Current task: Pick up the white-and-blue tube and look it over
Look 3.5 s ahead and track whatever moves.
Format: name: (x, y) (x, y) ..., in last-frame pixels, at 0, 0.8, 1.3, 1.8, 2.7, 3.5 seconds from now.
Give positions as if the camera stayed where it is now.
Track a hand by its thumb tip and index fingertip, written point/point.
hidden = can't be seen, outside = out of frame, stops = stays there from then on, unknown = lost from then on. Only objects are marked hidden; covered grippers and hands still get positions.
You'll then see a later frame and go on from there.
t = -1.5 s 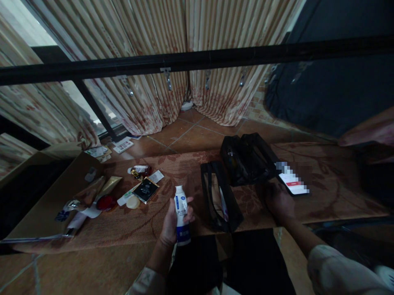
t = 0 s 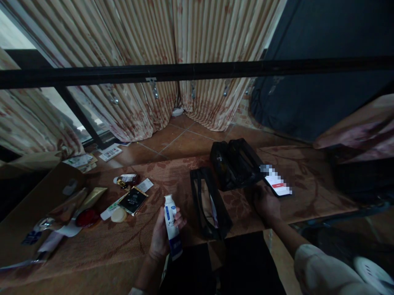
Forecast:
white-and-blue tube: (172, 227) (172, 229) (172, 226) (175, 222) stops
left hand: (167, 207)/(178, 210) (168, 208)/(178, 214) (169, 207)/(177, 212) (176, 220)/(178, 203) (173, 206)/(182, 206) (176, 209)/(182, 211)

